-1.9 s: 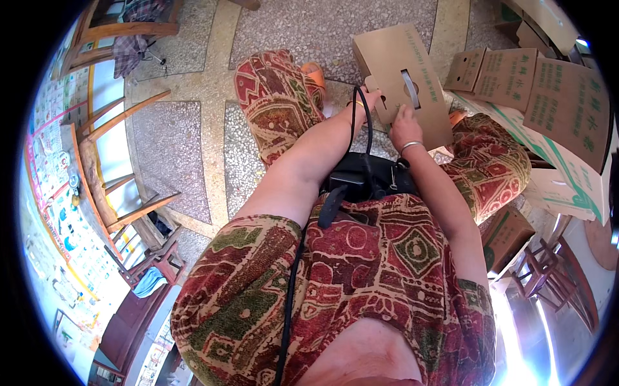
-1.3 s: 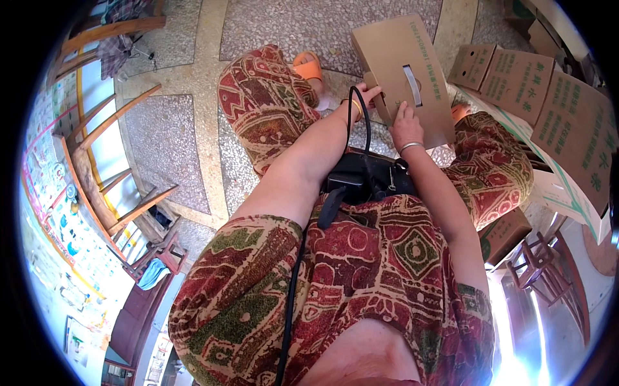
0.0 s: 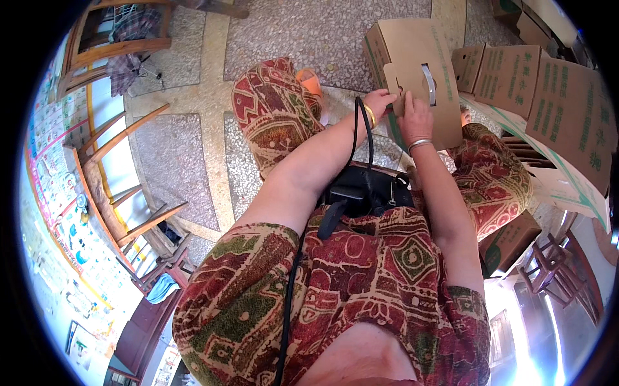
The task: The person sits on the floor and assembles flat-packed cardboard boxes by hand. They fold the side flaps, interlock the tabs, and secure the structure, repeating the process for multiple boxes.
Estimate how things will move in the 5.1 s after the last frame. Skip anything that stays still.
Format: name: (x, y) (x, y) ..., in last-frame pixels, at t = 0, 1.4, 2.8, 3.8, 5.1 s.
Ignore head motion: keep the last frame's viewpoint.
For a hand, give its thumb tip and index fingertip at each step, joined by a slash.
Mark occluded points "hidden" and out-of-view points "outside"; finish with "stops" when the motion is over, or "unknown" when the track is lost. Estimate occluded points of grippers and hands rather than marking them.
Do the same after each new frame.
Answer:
brown cardboard box with green print and white handle: (414, 83) (411, 70) (429, 86) (408, 80) (459, 78)
left hand: (397, 93)/(400, 91) (396, 83)/(382, 67) (405, 94)/(400, 85) (419, 91)/(410, 76) (361, 57)/(361, 45)
right hand: (404, 115)/(408, 93) (406, 99)/(407, 84) (409, 107)/(410, 95) (427, 101)/(425, 86) (541, 179)/(546, 131)

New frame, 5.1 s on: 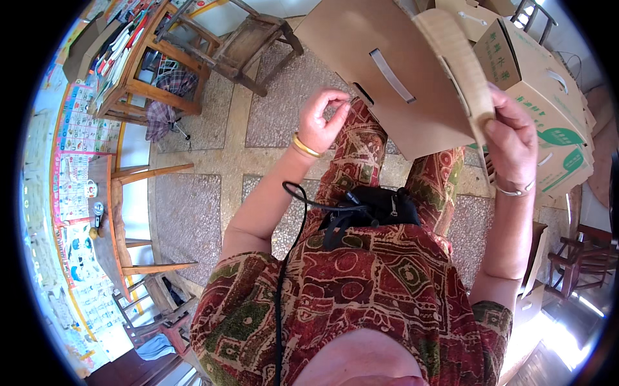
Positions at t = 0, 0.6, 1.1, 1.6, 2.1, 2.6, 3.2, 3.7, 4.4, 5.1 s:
brown cardboard box with green print and white handle: (397, 82) (394, 74) (409, 100) (414, 117) (413, 116) (415, 116) (421, 115) (418, 113) (440, 118) (413, 106)
left hand: (347, 108)/(345, 98) (352, 102)/(356, 97) (423, 133)/(429, 119) (431, 120)/(442, 99) (425, 112)/(431, 50) (435, 95)/(425, 57) (432, 90)/(415, 56) (430, 90)/(422, 63) (410, 65)/(400, 56) (403, 79)/(418, 75)
right hand: (492, 126)/(475, 89) (492, 127)/(473, 93) (539, 92)/(511, 58) (484, 112)/(469, 88) (467, 108)/(462, 92) (472, 96)/(468, 76) (461, 117)/(465, 101) (449, 124)/(448, 94) (447, 117)/(444, 88) (449, 123)/(446, 103)

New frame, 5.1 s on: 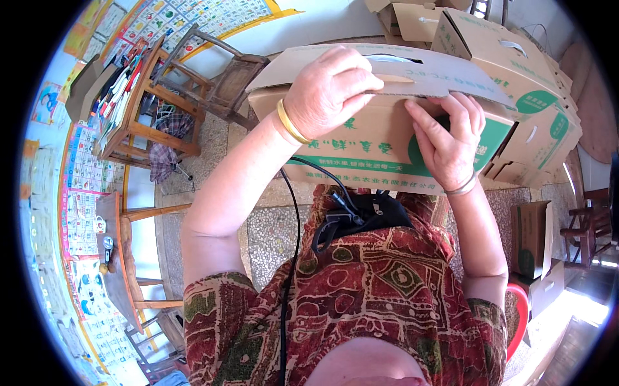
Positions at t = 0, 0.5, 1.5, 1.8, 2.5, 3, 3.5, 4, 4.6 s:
brown cardboard box with green print and white handle: (382, 114) (379, 116) (380, 107) (376, 110) (366, 116) (365, 111) (362, 88) (373, 83) (377, 85)
left hand: (368, 90)/(378, 83) (379, 108)/(383, 97) (397, 97)/(396, 91) (395, 106)/(395, 95) (367, 125)/(361, 97) (355, 136)/(343, 106) (351, 141)/(347, 113) (350, 128)/(334, 88) (346, 100)/(335, 68)
right hand: (423, 124)/(412, 104) (424, 129)/(416, 109) (437, 139)/(424, 117) (438, 148)/(421, 124) (427, 136)/(429, 110) (409, 80)/(404, 66) (386, 78)/(390, 68) (381, 70)/(374, 56) (378, 57)/(369, 42)

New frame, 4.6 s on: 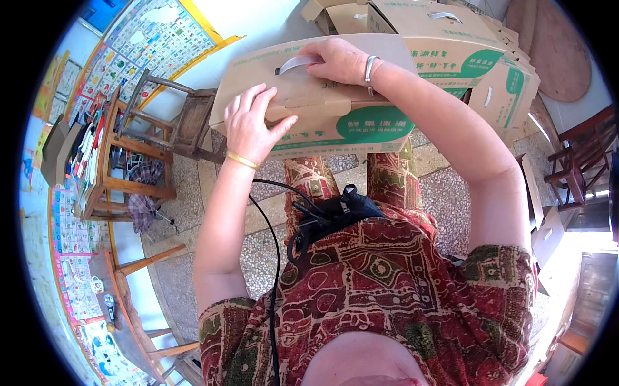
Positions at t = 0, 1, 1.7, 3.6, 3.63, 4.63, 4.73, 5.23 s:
brown cardboard box with green print and white handle: (314, 95) (248, 81) (311, 89) (298, 112) stops
brown cardboard box with green print and white handle: (340, 17) (340, 17) (340, 17) (340, 17) (340, 17) (309, 9) (292, 22) (278, 71)
left hand: (290, 116)/(273, 89) (172, 140)/(162, 128) (269, 100)/(252, 93) (326, 67)/(330, 63) (326, 67)/(330, 63) (301, 78)/(303, 78) (283, 84)/(289, 85) (246, 109)/(227, 111)
right hand: (312, 68)/(301, 55) (244, 44)/(238, 43) (324, 78)/(320, 78) (406, 44)/(400, 55) (408, 42)/(401, 52) outside (346, 11)/(346, 6) (324, 112)/(319, 113)

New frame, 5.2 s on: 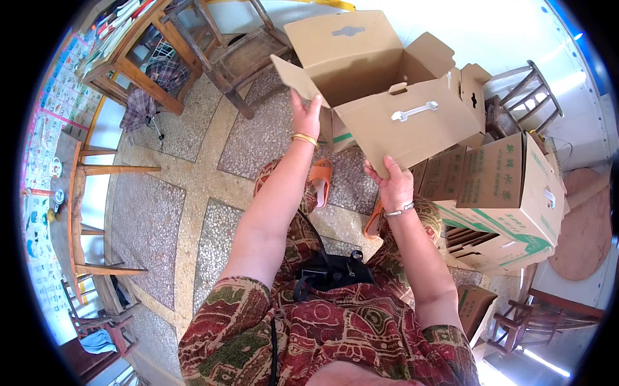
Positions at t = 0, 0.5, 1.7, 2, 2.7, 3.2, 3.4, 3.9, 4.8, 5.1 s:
brown cardboard box with green print and white handle: (377, 92) (379, 114) (369, 129) (365, 128) (361, 128) (362, 128) (365, 125) (368, 115) (371, 111) (376, 111)
left hand: (320, 95)/(299, 80) (331, 127)/(336, 101) (325, 132)/(335, 109) (325, 133)/(335, 109) (314, 127)/(327, 105) (312, 127)/(320, 103) (310, 123)/(313, 98) (318, 128)/(322, 109) (305, 122)/(311, 116) (316, 128)/(325, 130)
right hand: (389, 157)/(382, 152) (349, 200)/(340, 195) (412, 130)/(414, 124) (415, 130)/(417, 123) (426, 159)/(430, 158) (440, 171)/(436, 159) (455, 170)/(446, 159) (468, 166)/(463, 149) (457, 149)/(457, 135) (447, 141)/(457, 139)

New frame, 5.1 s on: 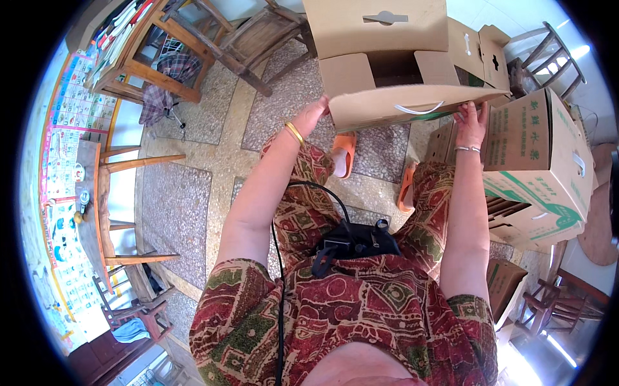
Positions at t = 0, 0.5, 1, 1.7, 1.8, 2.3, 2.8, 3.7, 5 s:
brown cardboard box with green print and white handle: (392, 75) (393, 75) (390, 77) (395, 85) (400, 87) (405, 91) (406, 93) (400, 84) (399, 95)
left hand: (329, 96)/(341, 99) (337, 106)/(351, 93) (344, 90)/(351, 93) (354, 75)/(356, 73) (356, 72)/(359, 72) (361, 76)/(364, 73) (362, 76)/(363, 72) (382, 61)/(363, 61) (395, 77)/(377, 76)
right hand: (470, 102)/(481, 101) (461, 99)/(489, 98) (427, 101)/(432, 64) (412, 75)/(422, 81) (413, 77)/(421, 82) (414, 87)/(409, 76) (401, 105)/(404, 88) (392, 72)/(393, 70) (429, 90)/(435, 93)

